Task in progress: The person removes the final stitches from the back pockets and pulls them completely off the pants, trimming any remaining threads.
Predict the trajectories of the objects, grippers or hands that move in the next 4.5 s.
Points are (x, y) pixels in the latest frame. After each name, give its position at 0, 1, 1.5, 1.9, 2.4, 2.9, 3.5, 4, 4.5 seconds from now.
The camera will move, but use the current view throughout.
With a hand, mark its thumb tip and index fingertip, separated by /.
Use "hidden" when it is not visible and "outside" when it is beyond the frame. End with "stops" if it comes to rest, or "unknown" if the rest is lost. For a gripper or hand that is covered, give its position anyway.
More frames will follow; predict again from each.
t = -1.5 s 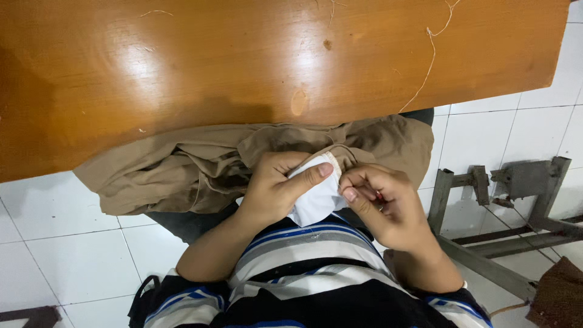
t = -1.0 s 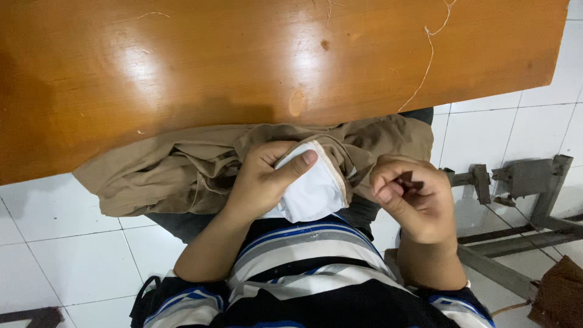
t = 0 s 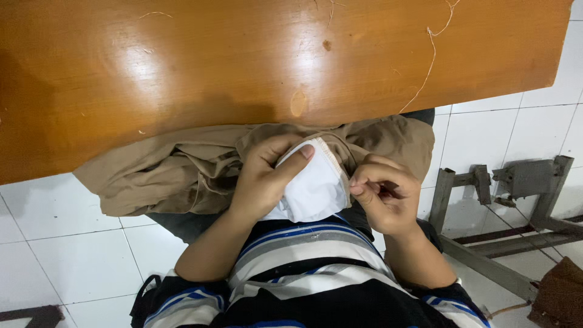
red-handled thread snips: (387, 190) (385, 170) (362, 183) (382, 173) hidden hidden hidden hidden hidden
left hand: (311, 148)/(316, 153) (329, 167)/(333, 163) (328, 164)/(332, 164) (323, 159)/(327, 160) (290, 144)/(298, 149) (319, 162)/(332, 167) (317, 156)/(330, 162) (323, 156)/(333, 161) (327, 172)/(329, 164)
right hand: (348, 181)/(350, 184) (395, 190)/(381, 150) (346, 179)/(353, 170) (369, 180)/(377, 162) (340, 165)/(366, 183) (361, 158)/(374, 163) (337, 183)/(373, 217) (334, 185)/(370, 218) (332, 194)/(363, 225)

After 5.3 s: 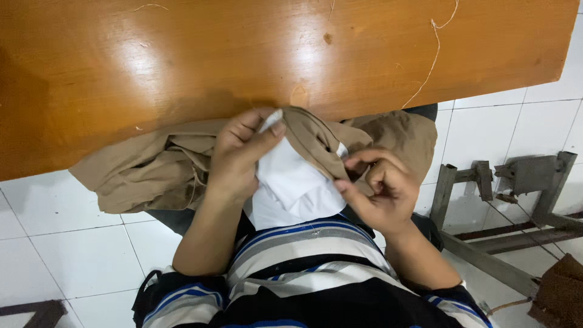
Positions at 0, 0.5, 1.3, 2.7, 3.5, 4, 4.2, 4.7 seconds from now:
brown pants with white pocket lining: (271, 165) (270, 164) (265, 153) (257, 151) (253, 150) (260, 152) (261, 152) (273, 132)
red-handled thread snips: (383, 190) (387, 177) (382, 172) (372, 179) (372, 173) (364, 180) (370, 175) (389, 139)
left hand: (284, 125)/(288, 118) (286, 112)/(280, 120) (211, 52)/(227, 65) (200, 42)/(199, 76) (198, 38)/(205, 64) (188, 39)/(205, 63) (183, 39)/(211, 53) (268, 127)/(239, 67)
right hand: (336, 178)/(379, 197) (347, 161)/(376, 188) (339, 179)/(378, 179) (328, 179)/(369, 192) (326, 170)/(369, 185) (320, 176)/(361, 189) (328, 176)/(367, 187) (353, 127)/(387, 148)

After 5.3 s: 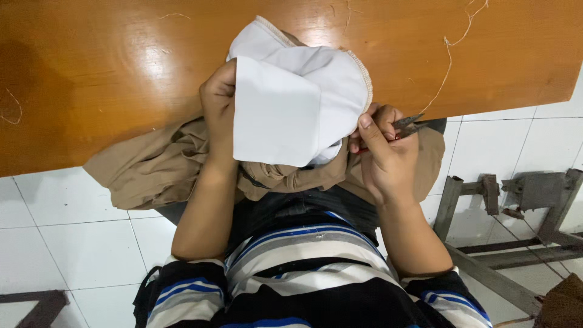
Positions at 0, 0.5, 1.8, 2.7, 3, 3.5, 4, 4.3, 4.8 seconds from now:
brown pants with white pocket lining: (281, 132) (274, 135) (283, 152) (277, 149) stops
red-handled thread snips: (394, 131) (385, 166) (412, 128) (376, 116) (375, 114) (382, 117) (418, 126) (396, 143) (349, 178)
left hand: (249, 71)/(264, 89) (293, 114)/(307, 112) (289, 94)/outside (350, 175)/(342, 165) (330, 172)/(332, 174) (353, 170)/(356, 167) (325, 153)/(327, 160) (323, 163)/(328, 173) (332, 165)/(333, 173)
right hand: (361, 117)/(386, 142) (352, 182)/(384, 186) (367, 132)/(383, 137) (358, 138)/(346, 123) (359, 140)/(348, 117) (361, 137)/(348, 115) (387, 137)/(391, 129) (425, 216)/(418, 207) (348, 183)/(348, 168)

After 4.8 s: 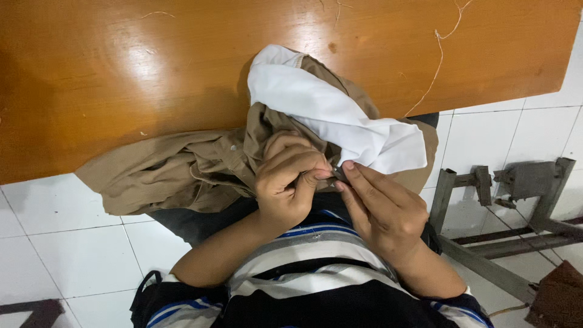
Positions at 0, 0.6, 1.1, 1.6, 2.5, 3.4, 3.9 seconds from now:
brown pants with white pocket lining: (271, 148) (270, 150) (277, 152) (280, 161) (277, 166) stops
red-handled thread snips: (344, 175) hidden hidden (394, 120) (379, 160) (395, 159) (396, 166)
left hand: (327, 163)/(327, 171) (267, 175)/(289, 184) (314, 134)/(258, 56) (298, 140)/(276, 70) (292, 95)/(273, 64) (322, 168)/(310, 160) (321, 169)/(324, 165)
right hand: (344, 180)/(343, 166) (396, 180)/(407, 165) (336, 129)/(374, 126) (370, 127)/(390, 122) (344, 154)/(374, 155) (352, 162)/(385, 154) (351, 167)/(389, 163)

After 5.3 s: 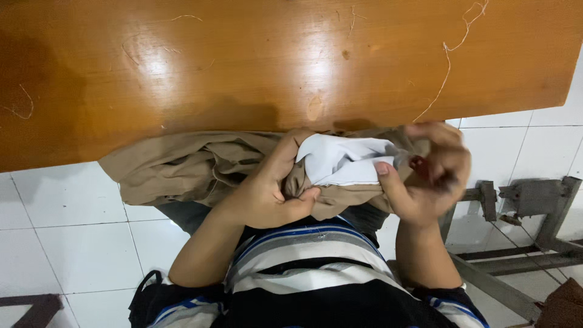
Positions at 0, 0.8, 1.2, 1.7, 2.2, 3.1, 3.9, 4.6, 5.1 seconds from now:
brown pants with white pocket lining: (278, 170) (280, 174) (281, 174) (280, 173) (281, 170) (285, 161) (282, 157) stops
red-handled thread snips: (430, 175) (403, 202) (397, 209) (414, 198) (430, 188) (412, 185) hidden hidden (434, 161)
left hand: (318, 187)/(327, 142) (315, 187)/(320, 151) (316, 186)/(321, 151) (315, 183)/(317, 150) (311, 177)/(309, 139) (287, 150)/(278, 114) (277, 134)/(270, 106) (279, 126)/(236, 82) (368, 151)/(368, 149)
right hand: (374, 162)/(426, 170) (359, 194)/(398, 217) (350, 192)/(390, 219) (358, 191)/(405, 212) (393, 173)/(421, 197) (353, 174)/(408, 191) (365, 166)/(416, 176) (405, 137)/(421, 178) (401, 150)/(418, 166)

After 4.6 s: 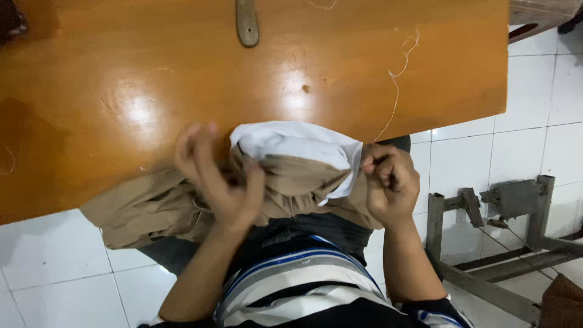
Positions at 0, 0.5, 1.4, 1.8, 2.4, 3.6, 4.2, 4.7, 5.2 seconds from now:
brown pants with white pocket lining: (255, 185) (254, 183) (252, 184) (248, 185) (247, 186) (249, 187) (245, 186) stops
red-handled thread snips: hidden (391, 173) (362, 185) (355, 189) hidden (388, 176) (341, 198) (340, 197) (364, 198)
left hand: (249, 155)/(204, 121) (332, 170)/(332, 168) (300, 193)/(300, 186) (293, 180)/(293, 192) (305, 182)/(301, 201) (332, 191)/(329, 183) (323, 178)/(321, 176) (324, 177)/(322, 178) (315, 165)/(318, 166)
right hand: (365, 154)/(384, 190) (361, 166)/(379, 179) (324, 185)/(360, 199) (317, 188)/(352, 201) (309, 196)/(351, 231) (339, 177)/(381, 190) (332, 202)/(339, 191) (328, 191)/(329, 185) (344, 186)/(346, 183)

